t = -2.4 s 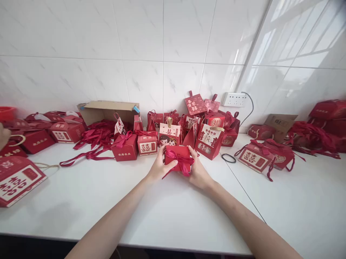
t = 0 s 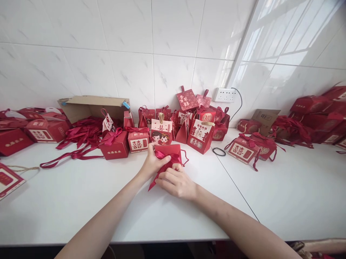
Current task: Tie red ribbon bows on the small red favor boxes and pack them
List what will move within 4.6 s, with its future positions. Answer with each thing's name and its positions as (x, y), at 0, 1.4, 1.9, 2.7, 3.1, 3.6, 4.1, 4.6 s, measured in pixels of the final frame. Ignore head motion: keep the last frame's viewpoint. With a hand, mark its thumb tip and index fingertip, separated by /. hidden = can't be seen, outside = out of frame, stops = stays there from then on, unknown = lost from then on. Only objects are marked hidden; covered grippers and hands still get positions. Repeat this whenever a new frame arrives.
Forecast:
left hand: (170, 156)/(158, 145) (161, 151)/(163, 149) (160, 155)/(164, 150) (158, 149)/(159, 146) (160, 151)/(160, 151) (156, 150)/(160, 150) (162, 153)/(160, 154) (158, 149)/(157, 149)
right hand: (162, 180)/(156, 181) (178, 152)/(180, 153) (177, 168)/(174, 142) (174, 171)/(172, 145) stops

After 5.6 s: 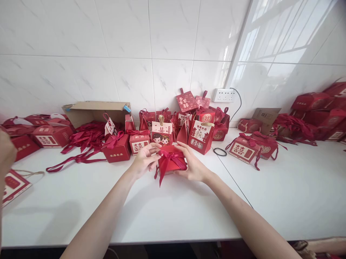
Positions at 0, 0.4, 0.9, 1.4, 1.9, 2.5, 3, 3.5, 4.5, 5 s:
small red favor box with ribbon: (171, 160) (171, 160) (172, 160) (172, 158) (172, 162) (178, 180) (179, 177) (181, 182) (183, 184) (186, 184)
left hand: (163, 156)/(160, 149) (163, 153)/(161, 153) (163, 155)/(164, 154) (169, 157)/(169, 155) (170, 159)/(170, 157) (176, 175)/(176, 176) (175, 173)/(176, 174) (173, 174)/(179, 176) (177, 183)/(179, 181) (182, 179)/(184, 179)
right hand: (176, 172)/(173, 147) (176, 172)/(173, 146) (175, 172)/(173, 147) (174, 171)/(174, 145) (171, 177)/(177, 189) (190, 187)/(194, 214) (205, 199)/(219, 241) (164, 210)/(161, 239) (181, 211)/(170, 252) (177, 219)/outside

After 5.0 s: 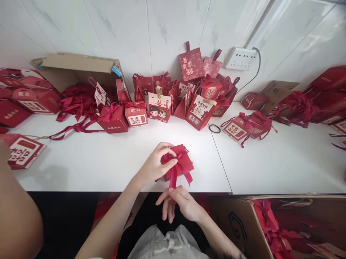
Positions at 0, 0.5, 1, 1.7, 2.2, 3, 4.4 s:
left hand: (174, 159)/(176, 158) (178, 162)/(176, 161) (181, 168)/(179, 164) (168, 159)/(166, 167) (167, 160)/(164, 168) (179, 162)/(180, 164) (176, 168)/(179, 167)
right hand: (168, 186)/(156, 206) (166, 192)/(156, 214) (186, 193)/(190, 202) (186, 160)/(191, 166) (192, 164)/(198, 162) (176, 183)/(176, 185) (168, 190)/(166, 192)

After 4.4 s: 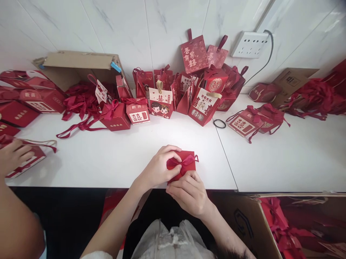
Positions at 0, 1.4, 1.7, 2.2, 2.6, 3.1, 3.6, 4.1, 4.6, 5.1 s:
small red favor box with ribbon: (181, 165) (182, 166) (183, 166) (181, 165) (179, 165) (180, 163) (180, 163) (180, 165) (175, 160) (169, 161)
left hand: (178, 165)/(181, 164) (181, 163)/(183, 164) (181, 163)/(183, 164) (174, 156)/(175, 151) (173, 157)/(171, 160) (170, 156)/(167, 164) (170, 157)/(166, 166) (177, 158)/(179, 159) (128, 132)/(130, 137) (121, 138)/(121, 143)
right hand: (170, 187)/(168, 190) (190, 184)/(188, 195) (194, 190)/(196, 205) (199, 159)/(201, 172) (187, 159)/(194, 171) (191, 158)/(195, 166) (194, 157)/(199, 165) (188, 183)/(191, 193) (252, 169)/(252, 182) (226, 162)/(239, 174)

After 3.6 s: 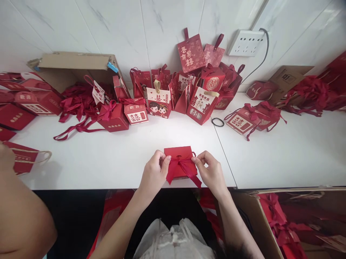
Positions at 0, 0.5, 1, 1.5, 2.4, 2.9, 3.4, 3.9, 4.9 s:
small red favor box with ribbon: (179, 163) (179, 164) (174, 159) (168, 161) (176, 169) (179, 170) (183, 174) (182, 172) (179, 174)
left hand: (169, 156)/(165, 165) (176, 157)/(178, 158) (126, 133)/(129, 137) (119, 139)/(120, 144) (167, 166)/(156, 175) (165, 162)/(157, 170) (178, 189)/(167, 194) (166, 164)/(158, 171) (169, 167)/(163, 176)
right hand: (193, 156)/(198, 164) (188, 181)/(191, 192) (250, 166)/(250, 179) (224, 160)/(238, 171) (188, 162)/(198, 172) (192, 169)/(198, 176) (191, 154)/(195, 163) (197, 169)/(204, 177) (187, 177)/(182, 180)

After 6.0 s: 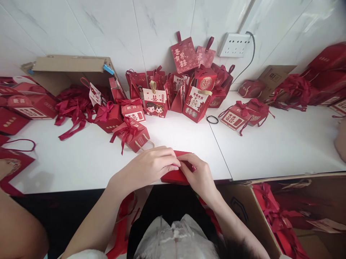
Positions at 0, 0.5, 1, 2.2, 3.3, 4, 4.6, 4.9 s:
left hand: (176, 165)/(179, 169) (178, 156)/(181, 161) (160, 157)/(163, 158) (175, 163)/(177, 165) (174, 155)/(171, 169) (168, 168)/(172, 168) (168, 175)/(168, 178) (164, 170)/(164, 174)
right hand: (180, 162)/(174, 162) (181, 161)/(176, 160) (182, 160)/(177, 158) (181, 161)/(182, 160) (184, 167)/(180, 167) (200, 170)/(191, 170) (184, 168)/(190, 177) (186, 167)/(191, 174)

